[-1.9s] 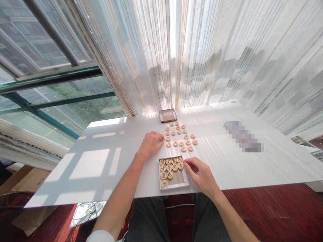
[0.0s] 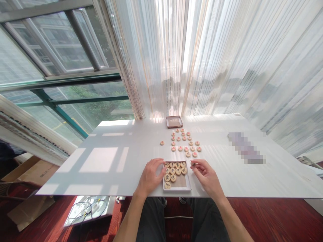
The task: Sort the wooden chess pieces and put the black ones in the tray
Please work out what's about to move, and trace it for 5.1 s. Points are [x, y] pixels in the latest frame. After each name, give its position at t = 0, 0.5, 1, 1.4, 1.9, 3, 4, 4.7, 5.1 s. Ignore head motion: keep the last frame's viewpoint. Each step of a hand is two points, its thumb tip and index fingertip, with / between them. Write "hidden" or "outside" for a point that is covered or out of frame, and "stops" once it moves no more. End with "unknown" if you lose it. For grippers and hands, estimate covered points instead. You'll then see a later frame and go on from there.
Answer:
right hand: [193, 166]/[192, 162] [197, 164]/[197, 162] [196, 164]/[197, 158] [193, 165]/[193, 163] [196, 164]/[195, 162] [195, 164]/[195, 160] [196, 163]/[198, 161] [198, 162]/[196, 155] [196, 163]/[197, 159]

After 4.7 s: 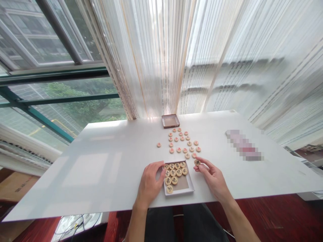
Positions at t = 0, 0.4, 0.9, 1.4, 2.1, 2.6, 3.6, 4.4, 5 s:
round wooden chess piece with black character: [197, 163] [198, 164] [197, 163] [187, 167] [176, 163] [179, 163] [176, 162] hidden hidden
left hand: [164, 170]/[166, 164] [164, 170]/[166, 163] [162, 168]/[164, 162] [186, 171]/[187, 164] [175, 165]/[175, 160] [180, 164]/[178, 162] [178, 164]/[176, 162] [187, 185]/[185, 183] [185, 185]/[184, 183]
right hand: [199, 165]/[196, 157] [197, 166]/[197, 162] [200, 165]/[196, 159] [191, 170]/[186, 164] [198, 166]/[194, 165] [196, 168]/[192, 167] stops

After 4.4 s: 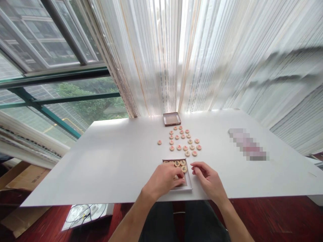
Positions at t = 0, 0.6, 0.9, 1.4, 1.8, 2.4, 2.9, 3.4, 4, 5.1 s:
left hand: [185, 182]/[183, 180] [184, 182]/[182, 180] [182, 183]/[182, 175] [181, 180]/[180, 171] [179, 178]/[178, 169] [172, 176]/[172, 160] [170, 182]/[173, 161] [172, 176]/[173, 160] [172, 173]/[173, 161] [157, 138]/[158, 135]
right hand: [195, 167]/[191, 164] [195, 167]/[191, 165] [191, 169]/[187, 167] [189, 171]/[183, 169] [188, 173]/[183, 170] [184, 185]/[178, 180] [184, 185]/[179, 180] [183, 185]/[178, 180] [185, 181]/[179, 180] [202, 160]/[197, 162]

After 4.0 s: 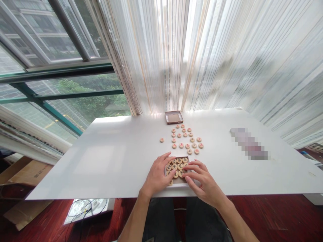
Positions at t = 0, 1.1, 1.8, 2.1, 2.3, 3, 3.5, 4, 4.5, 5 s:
round wooden chess piece with black character: [191, 134] [191, 134] [191, 134] [191, 134] [191, 134] [187, 132] [178, 140] stops
left hand: [174, 170]/[176, 158] [159, 136]/[160, 133] [155, 136]/[157, 135] [156, 135]/[158, 134] [155, 135]/[158, 134] [170, 137]/[172, 134] [179, 141]/[180, 139] [178, 142]/[179, 139] [178, 143]/[178, 139] [179, 143]/[178, 142]
right hand: [188, 178]/[182, 177] [204, 158]/[199, 160] [191, 132]/[192, 132] [190, 134]/[191, 134] [191, 134]/[191, 134] [188, 136]/[186, 131] [180, 145]/[178, 142] [180, 144]/[179, 140] [181, 144]/[179, 140] [179, 147]/[178, 143]

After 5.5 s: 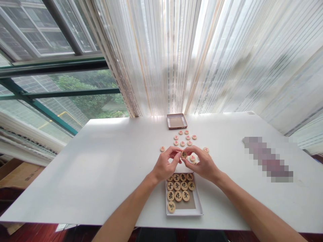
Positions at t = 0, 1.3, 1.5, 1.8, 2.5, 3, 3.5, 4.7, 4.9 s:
round wooden chess piece with black character: [184, 155] [193, 154] [198, 171] [197, 188] [193, 193] [193, 195] stops
left hand: [182, 155]/[184, 152] [183, 172]/[183, 172] [185, 174]/[183, 174] [184, 175]/[182, 174] [191, 191]/[185, 174] [189, 196]/[184, 175] [189, 196]/[184, 176] [186, 171]/[182, 166] [180, 160]/[178, 160]
right hand: [185, 159]/[184, 153] [193, 157]/[193, 154] [200, 175]/[198, 171] [199, 191]/[197, 186] [194, 193]/[194, 193] [193, 193]/[193, 195] [194, 191]/[194, 194] [204, 175]/[203, 176] [203, 153]/[201, 152]

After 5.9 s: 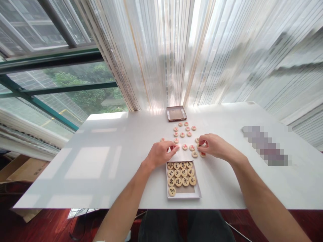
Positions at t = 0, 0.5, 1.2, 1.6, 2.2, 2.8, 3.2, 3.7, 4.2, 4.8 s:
round wooden chess piece with black character: [199, 146] [199, 140] [181, 145] [180, 144] [180, 143] [179, 143] [180, 145] stops
left hand: [177, 148]/[177, 150] [167, 139]/[167, 141] [183, 149]/[183, 148] [180, 145]/[182, 144] [179, 145]/[178, 141] [180, 145]/[178, 142] [180, 144]/[180, 142] [181, 148]/[181, 141] [182, 150]/[182, 143] [182, 151]/[182, 143]
right hand: [200, 146]/[203, 148] [200, 144]/[198, 139] [183, 151]/[178, 146] [181, 148]/[177, 142] [182, 148]/[178, 141] [181, 149]/[179, 144] [181, 149]/[181, 144] [182, 147]/[181, 142] [182, 146]/[183, 145] [185, 144]/[183, 144]

